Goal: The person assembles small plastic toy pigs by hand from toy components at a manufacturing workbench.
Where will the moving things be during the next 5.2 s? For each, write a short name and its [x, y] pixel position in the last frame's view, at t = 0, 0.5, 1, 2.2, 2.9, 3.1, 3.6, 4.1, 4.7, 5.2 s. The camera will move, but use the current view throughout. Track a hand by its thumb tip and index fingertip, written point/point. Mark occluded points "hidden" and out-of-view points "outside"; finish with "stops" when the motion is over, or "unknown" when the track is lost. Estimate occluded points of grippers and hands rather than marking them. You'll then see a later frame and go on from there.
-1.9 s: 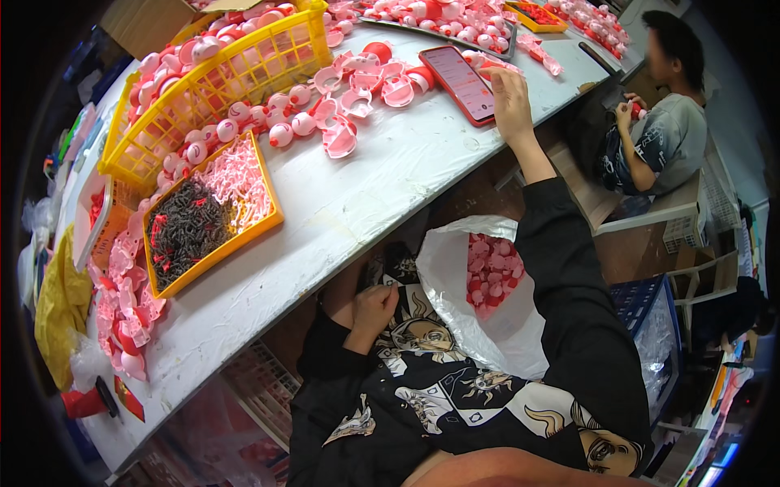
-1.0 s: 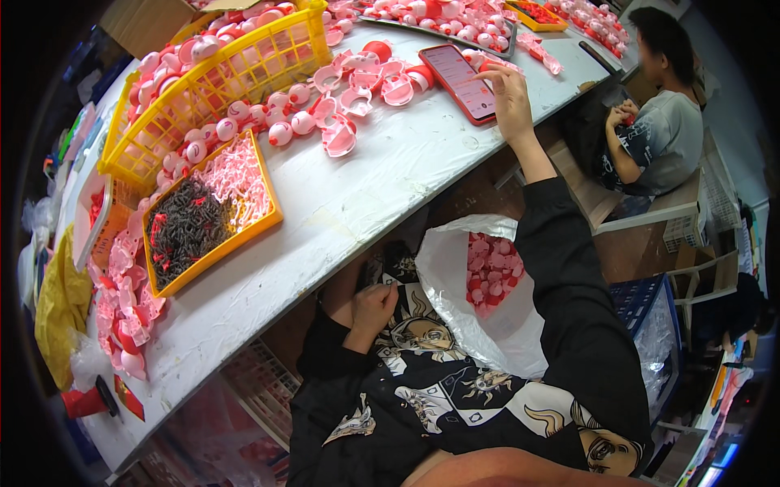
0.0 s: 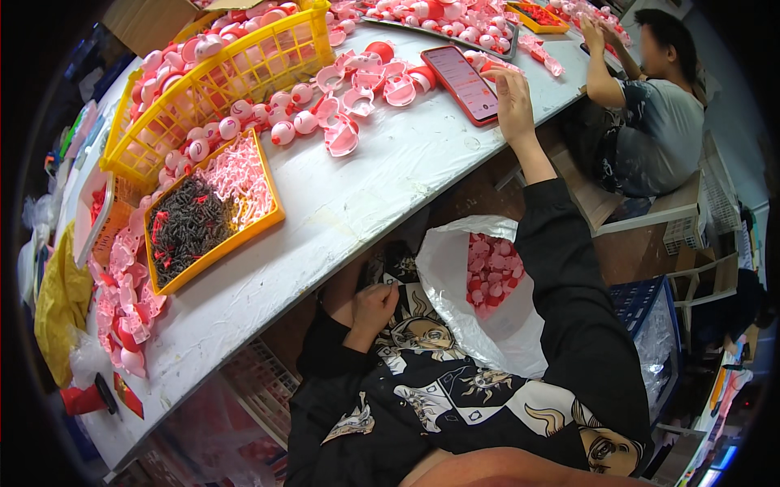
pink and red pig shell half with face opening: [341, 136] [341, 136] [341, 136] [389, 125] [388, 127] [355, 149] [329, 166] [330, 164] [315, 175] [304, 194]
pink pig face ball with red stem: hidden hidden hidden [349, 171] [295, 151] stops
small red plastic insert: hidden hidden hidden hidden hidden hidden hidden [180, 210] [180, 212] [155, 204]

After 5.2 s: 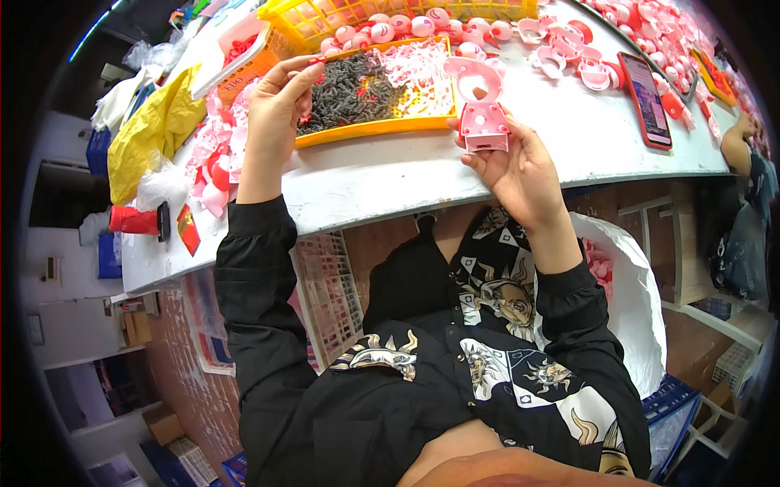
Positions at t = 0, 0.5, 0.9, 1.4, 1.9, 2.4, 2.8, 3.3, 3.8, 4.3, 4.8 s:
pink and red pig shell half with face opening: [483, 116] [476, 130] [462, 165] [468, 174] [493, 161] [501, 167] [496, 167] [515, 169] [477, 175] [465, 187] [486, 184]
pink pig face ball with red stem: [469, 52] [469, 52] [469, 52] [469, 52] [469, 52] [469, 52] [469, 52] [486, 31] [397, 73] [408, 99] [302, 131]
small red plastic insert: [319, 60] [422, 105] [464, 165] [480, 165] [494, 166] [502, 171] [496, 172] [516, 173] [479, 181] [465, 193] [486, 188]
left hand: [313, 71]/[317, 64] [412, 120]/[409, 102] [437, 159]/[447, 147] [451, 183]/[464, 174] [392, 66]/[399, 54] [387, 73]/[385, 66] [447, 63]/[468, 48] [485, 46]/[488, 33] [382, 81]/[393, 43] [400, 115]/[400, 71] [283, 142]/[302, 107]
right hand: [512, 120]/[475, 98] [512, 131]/[477, 110] [498, 165]/[466, 136] [499, 180]/[465, 153] [534, 167]/[493, 153] [538, 174]/[496, 158] [532, 174]/[490, 159] [551, 179]/[512, 158] [517, 182]/[473, 163] [503, 192]/[460, 172] [519, 189]/[478, 172]

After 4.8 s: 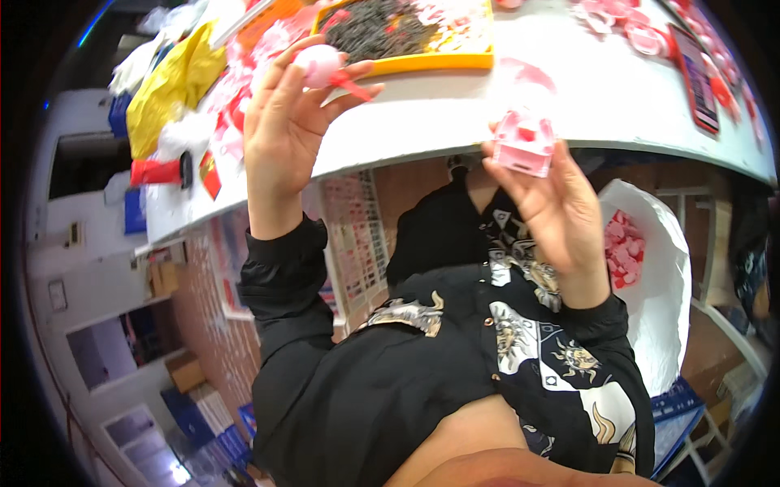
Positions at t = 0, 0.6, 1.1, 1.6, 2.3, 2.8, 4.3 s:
pink and red pig shell half with face opening: [525, 129] [510, 122] [504, 117] [472, 165] [434, 189] [434, 189] [451, 183]
pink pig face ball with red stem: [319, 66] [225, 205] [244, 191] [299, 174] [362, 145] [389, 160] [444, 143]
small red plastic insert: [525, 134] [511, 127] [506, 122] [473, 168] [436, 192] [437, 192] hidden
left hand: [297, 76]/[318, 42] [243, 198]/[236, 188] [248, 184]/[251, 182] [276, 185]/[286, 149] [359, 163]/[343, 121] [400, 183]/[357, 137] [437, 199]/[433, 179]
right hand: [562, 139]/[517, 116] [546, 130]/[499, 113] [547, 129]/[500, 104] [511, 166]/[468, 145] [465, 191]/[432, 173] [465, 192]/[428, 177] [489, 177]/[439, 164]

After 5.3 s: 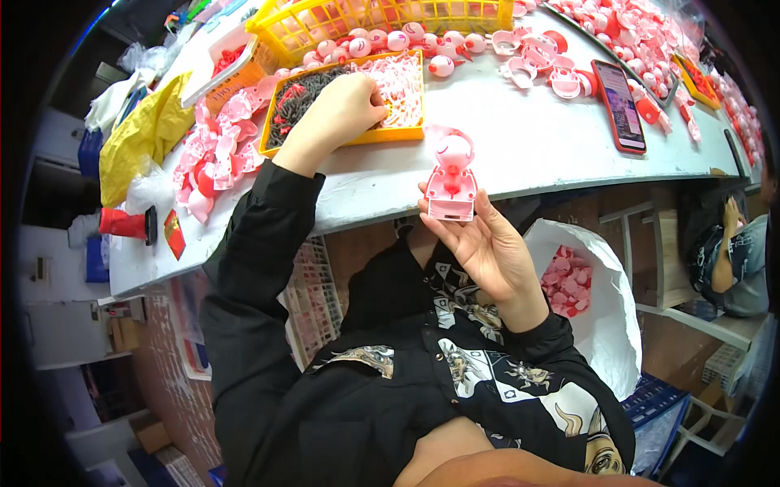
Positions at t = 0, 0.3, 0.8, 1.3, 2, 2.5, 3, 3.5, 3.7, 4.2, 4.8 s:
pink and red pig shell half with face opening: [451, 183] [449, 183] [431, 187] [430, 199] [437, 192] [444, 193] [419, 194] [417, 187] [417, 191] stops
pink pig face ball with red stem: [453, 152] [450, 153] [432, 159] [429, 169] [439, 162] [447, 163] [420, 165] [419, 159] [423, 149] [424, 151] [420, 156]
small red plastic insert: [452, 189] [449, 189] [432, 193] [430, 206] [438, 198] [444, 198] [419, 199] stops
thin pink toy arm: hidden [396, 94] [411, 176] [408, 188] [413, 184] [421, 184] [394, 189] [389, 181] hidden hidden hidden
thin pink toy arm: hidden hidden hidden hidden hidden hidden [363, 89] [417, 139] [433, 163] [436, 173] [434, 181]
left hand: [383, 112]/[372, 109] [381, 94]/[370, 93] [403, 180]/[408, 170] [409, 187]/[402, 183] [370, 105]/[366, 106] [376, 91]/[371, 87] [353, 88]/[355, 81] [397, 138]/[406, 125] [415, 167]/[428, 153] [417, 175]/[427, 160] [415, 185]/[422, 171]
right hand: [483, 187]/[445, 177] [482, 190]/[445, 176] [466, 191]/[427, 180] [464, 202]/[421, 196] [467, 196]/[427, 188] [475, 199]/[438, 187] [453, 198]/[414, 190] [450, 190]/[413, 181] [448, 189]/[414, 179] [447, 188]/[416, 176] [448, 191]/[417, 183]

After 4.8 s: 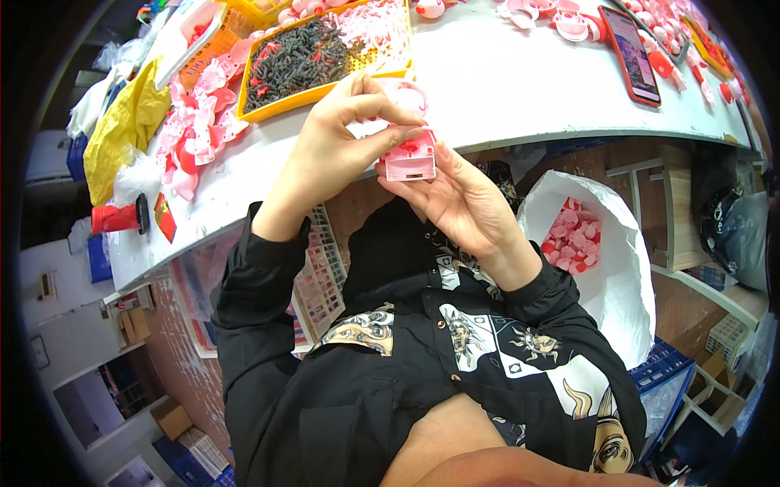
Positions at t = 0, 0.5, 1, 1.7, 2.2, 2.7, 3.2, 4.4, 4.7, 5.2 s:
pink and red pig shell half with face opening: [411, 146] [406, 147] [416, 140] [428, 134] [421, 146] [423, 143] [439, 136] [391, 142] [370, 142] [361, 149]
pink and red pig back shell half: hidden hidden hidden hidden hidden hidden [201, 146] [278, 154] [298, 142] [306, 141]
pink pig face ball with red stem: [409, 101] [401, 98] [413, 107] [429, 100] [422, 104] [429, 104] [447, 106] [404, 111] [371, 118] [352, 122]
small red plastic insert: [409, 147] [405, 148] [418, 148] [429, 140] [420, 149] [422, 148] [438, 138] [389, 149] hidden hidden
left hand: [407, 134]/[413, 118] [401, 132]/[407, 115] [357, 46]/[364, 25] [358, 44]/[363, 36] [394, 144]/[406, 128] [392, 141]/[416, 109] [212, 137]/[194, 146] [294, 179]/[261, 154] [300, 209]/[277, 146] [314, 207]/[279, 146]
right hand: [444, 139]/[409, 132] [446, 141]/[405, 134] [458, 144]/[416, 135] [468, 140]/[427, 130] [453, 150]/[415, 132] [455, 151]/[414, 134] [477, 147]/[434, 130] [416, 164]/[386, 131] [368, 196]/[364, 136] [355, 208]/[361, 133]

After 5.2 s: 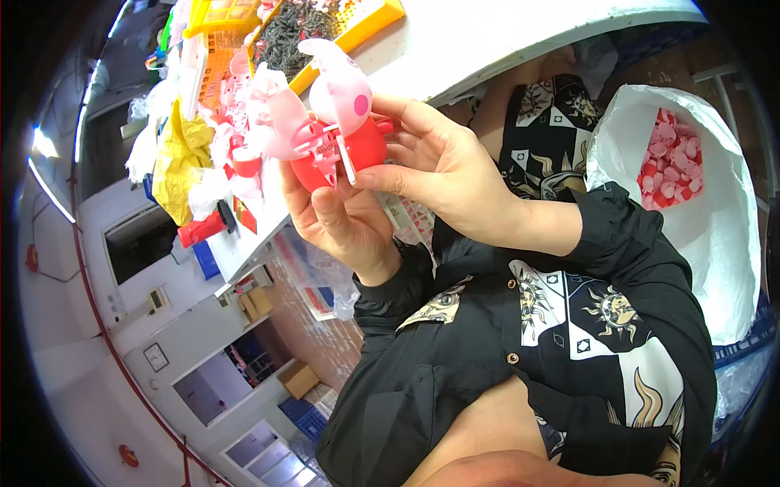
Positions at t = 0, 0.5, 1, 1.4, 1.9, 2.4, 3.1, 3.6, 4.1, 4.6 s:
pink and red pig shell half with face opening: [352, 119] [356, 117] [365, 96] [380, 87] [388, 91] [372, 82] [477, 213] [500, 266] stops
pink and red pig back shell half: [296, 134] [315, 125] [319, 104] [336, 95] [349, 100] [328, 93] [464, 200] [493, 252] stops
left hand: [317, 199]/[281, 145] [327, 186]/[291, 137] [331, 167]/[304, 117] [352, 151]/[314, 109] [372, 144]/[322, 109] [337, 149]/[309, 100] [476, 241]/[447, 192] [491, 283]/[481, 239] [472, 267]/[472, 253] [493, 290]/[486, 246]
right hand: [362, 187]/[352, 100] [366, 178]/[356, 100] [372, 162]/[368, 89] [389, 151]/[375, 75] [396, 133]/[381, 81] [389, 135]/[369, 70] [489, 215]/[495, 138] [519, 270]/[508, 234] unknown

